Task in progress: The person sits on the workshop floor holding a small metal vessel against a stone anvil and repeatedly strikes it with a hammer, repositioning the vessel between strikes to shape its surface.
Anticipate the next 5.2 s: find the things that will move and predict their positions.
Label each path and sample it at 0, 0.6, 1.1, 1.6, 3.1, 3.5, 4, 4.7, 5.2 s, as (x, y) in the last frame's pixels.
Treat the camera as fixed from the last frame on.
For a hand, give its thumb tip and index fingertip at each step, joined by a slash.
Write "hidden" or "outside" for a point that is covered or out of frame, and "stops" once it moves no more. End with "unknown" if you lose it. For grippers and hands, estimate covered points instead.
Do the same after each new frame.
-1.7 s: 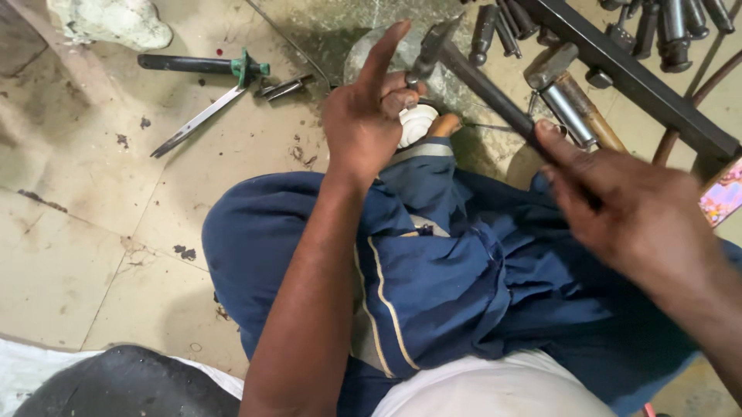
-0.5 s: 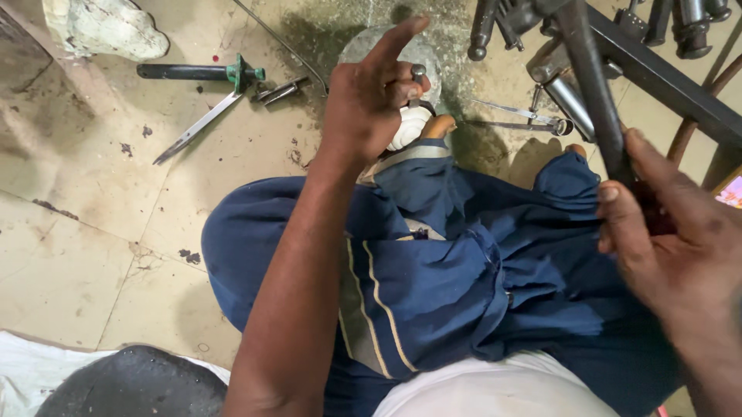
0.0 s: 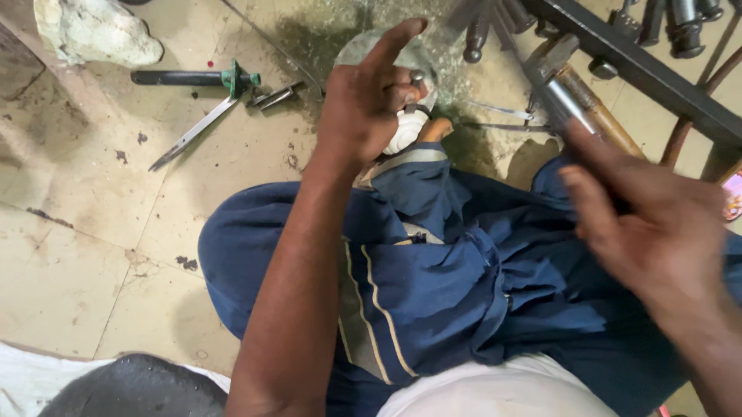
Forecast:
dark steel cross-peen hammer: (531, 83) (507, 117) (618, 105) (527, 124) (607, 43) (471, 76) (428, 131) (455, 104) (578, 69)
small steel punch: (414, 89) (427, 88) (442, 91) (458, 92) (366, 107) (360, 122) (353, 124) (373, 105) (379, 98)
left hand: (405, 90)/(418, 21) (419, 88)/(443, 29) (448, 99)/(458, 35) (456, 106)/(478, 37) (364, 100)/(358, 60) (352, 109)/(338, 70) (351, 121)/(315, 74) (374, 92)/(341, 35) (376, 88)/(357, 31)
right hand: (571, 180)/(580, 135) (561, 184)/(578, 142) (576, 196)/(603, 153) (546, 212)/(566, 173) (593, 178)/(602, 117) (529, 219)/(505, 158) (525, 208)/(479, 152) (558, 172)/(550, 132) (556, 167)/(560, 114)

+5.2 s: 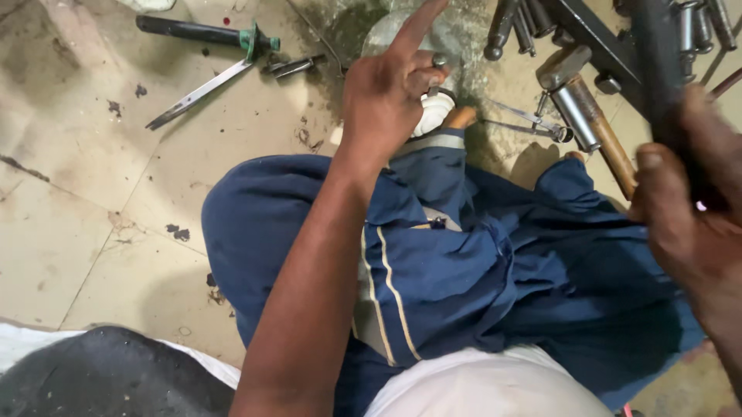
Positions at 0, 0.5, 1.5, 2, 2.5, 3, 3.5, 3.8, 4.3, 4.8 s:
dark steel cross-peen hammer: (659, 64) (554, 93) (628, 100) (583, 131) (587, 117) (614, 138) (631, 140) (627, 130) (611, 99) (690, 46)
small steel punch: (437, 74) (448, 71) (469, 75) (492, 79) (450, 100) (414, 118) (396, 75) (408, 70) (409, 87) (405, 87)
left hand: (431, 65)/(437, 0) (443, 62)/(456, 1) (456, 80)/(482, 25) (476, 85)/(515, 25) (450, 120)/(456, 79) (449, 116)/(428, 97) (405, 83)/(398, 51) (419, 74)/(420, 35) (415, 86)/(410, 45) (413, 89)/(393, 26)
right hand: (618, 157)/(631, 106) (584, 174)/(598, 122) (588, 188)/(612, 152) (561, 206)/(583, 173) (563, 188)/(567, 182) (579, 201)/(580, 194) (605, 214)/(608, 199) (606, 219)/(612, 202) (620, 206)/(653, 148) (670, 173)/(694, 142)

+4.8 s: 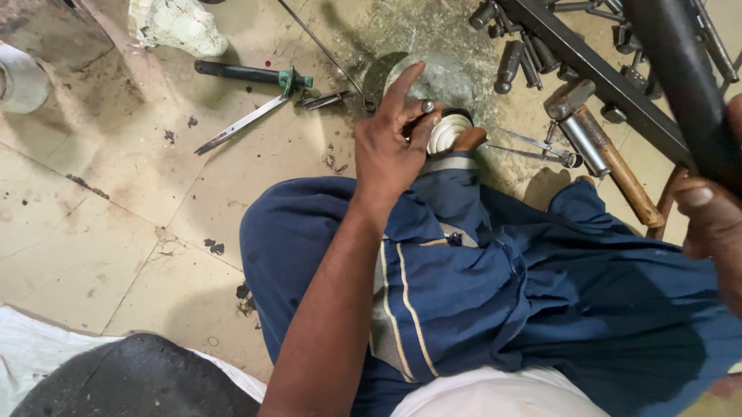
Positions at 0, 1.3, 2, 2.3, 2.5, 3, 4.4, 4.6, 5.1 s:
dark steel cross-peen hammer: (684, 75) (556, 46) (515, 74) (527, 53) (596, 33) (544, 80) (695, 80) (593, 104) (581, 116)
small steel punch: (427, 114) (428, 91) (428, 94) (431, 90) (439, 88) (463, 79) (506, 76) (511, 74) (509, 82)
left hand: (434, 115)/(417, 63) (427, 93)/(417, 42) (423, 97)/(408, 45) (423, 95)/(415, 39) (429, 89)/(423, 32) (456, 75)/(456, 16) (500, 77)/(534, 11) (508, 77)/(540, 12) (513, 83)/(544, 24)
right hand: (676, 189)/(698, 160) (617, 134)/(613, 84) (595, 142)/(579, 96) (597, 150)/(583, 102) (600, 142)/(591, 90) (614, 158)/(597, 103) (657, 147)/(667, 122) (627, 177)/(637, 144) (619, 177)/(628, 147)

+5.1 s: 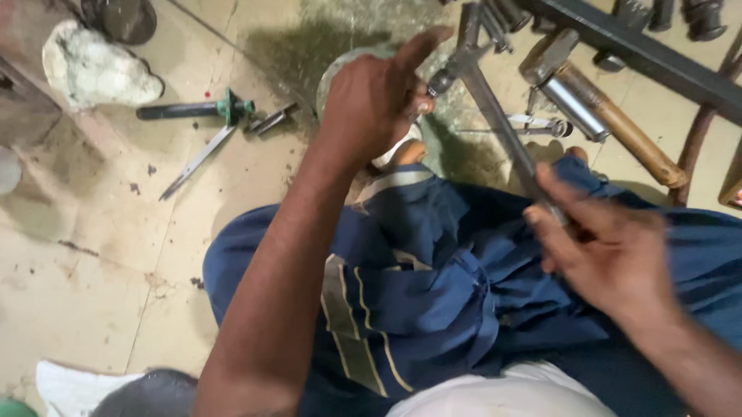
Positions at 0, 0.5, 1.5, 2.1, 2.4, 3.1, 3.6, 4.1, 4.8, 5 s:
dark steel cross-peen hammer: (504, 133) (564, 113) (440, 115) (399, 138) (403, 136) (395, 108) (431, 122) (501, 91) (500, 73) (618, 22)
small steel punch: (422, 100) (415, 76) (342, 142) (331, 154) (329, 154) (329, 151) (341, 137) (361, 124) (338, 142) (340, 143)
left hand: (431, 96)/(442, 28) (421, 86)/(421, 21) (348, 135)/(301, 84) (331, 149)/(281, 109) (331, 152)/(281, 115) (330, 149)/(281, 111) (341, 129)/(294, 82) (369, 110)/(330, 55) (344, 135)/(291, 87) (341, 140)/(290, 97)
right hand: (554, 202)/(562, 165) (577, 207)/(595, 157) (532, 197)/(518, 157) (488, 191)/(447, 148) (507, 202)/(462, 157) (503, 200)/(473, 157) (527, 188)/(488, 141) (534, 186)/(517, 136) (572, 158)/(566, 104) (574, 153)/(572, 100)

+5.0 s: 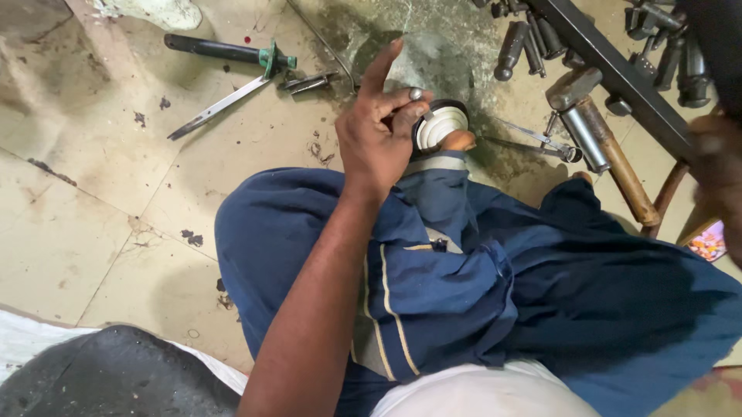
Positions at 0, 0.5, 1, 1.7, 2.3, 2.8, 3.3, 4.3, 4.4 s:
dark steel cross-peen hammer: (719, 41) (544, 71) (580, 85) (549, 100) (545, 52) (602, 100) (604, 73) (478, 121) (501, 93)
small steel punch: (421, 104) (422, 101) (462, 88) (425, 130) (400, 158) (357, 105) (393, 114) (405, 114) (406, 112)
small ridged silver vessel with black base: (441, 125) (441, 125) (441, 125) (427, 134) (419, 139) (431, 133) stops
left hand: (419, 102)/(391, 45) (422, 97)/(396, 36) (462, 80)/(467, 4) (456, 131)/(454, 103) (433, 144)/(415, 124) (372, 114)/(361, 84) (403, 118)/(402, 91) (411, 116)/(393, 61) (415, 114)/(397, 58)
right hand: (645, 150)/(654, 103) (602, 149)/(594, 104) (622, 179)/(625, 129) (507, 148)/(521, 131) (520, 124)/(528, 96) (584, 175)/(583, 157) (614, 192)/(621, 175) (564, 184)/(549, 133) (578, 185)/(561, 141)

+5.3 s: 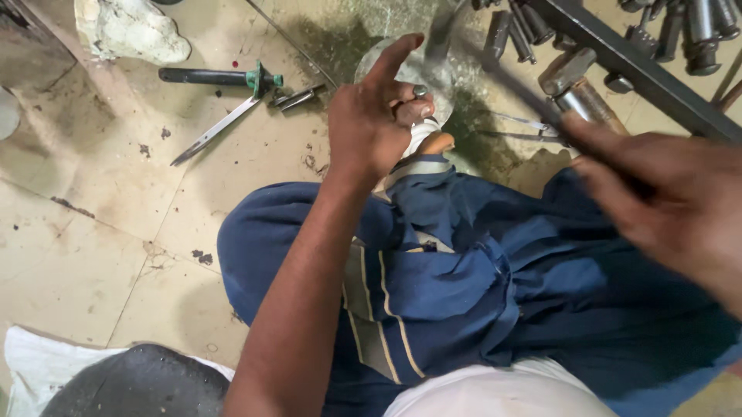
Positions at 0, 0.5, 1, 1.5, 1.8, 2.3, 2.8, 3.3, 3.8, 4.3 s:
dark steel cross-peen hammer: (519, 90) (515, 125) (633, 116) (595, 134) (559, 143) (559, 118) (481, 108) (548, 76) (477, 109) (594, 101)
small steel punch: (420, 103) (438, 103) (454, 101) (468, 103) (475, 106) (398, 114) (392, 119) (397, 115) (386, 123) (341, 116)
left hand: (430, 105)/(415, 36) (451, 108)/(447, 31) (457, 105)/(474, 36) (468, 102)/(499, 44) (473, 92)/(502, 47) (402, 113)/(386, 65) (395, 115)/(373, 64) (403, 110)/(382, 59) (390, 122)/(367, 77) (365, 114)/(353, 74)
right hand: (584, 183)/(577, 146) (577, 196)/(587, 149) (589, 213)/(607, 169) (578, 217)/(598, 181) (568, 226)/(587, 188) (586, 218)/(604, 166) (552, 184)/(534, 132) (546, 172)/(533, 134) (566, 191)/(537, 139) (620, 193)/(633, 141)

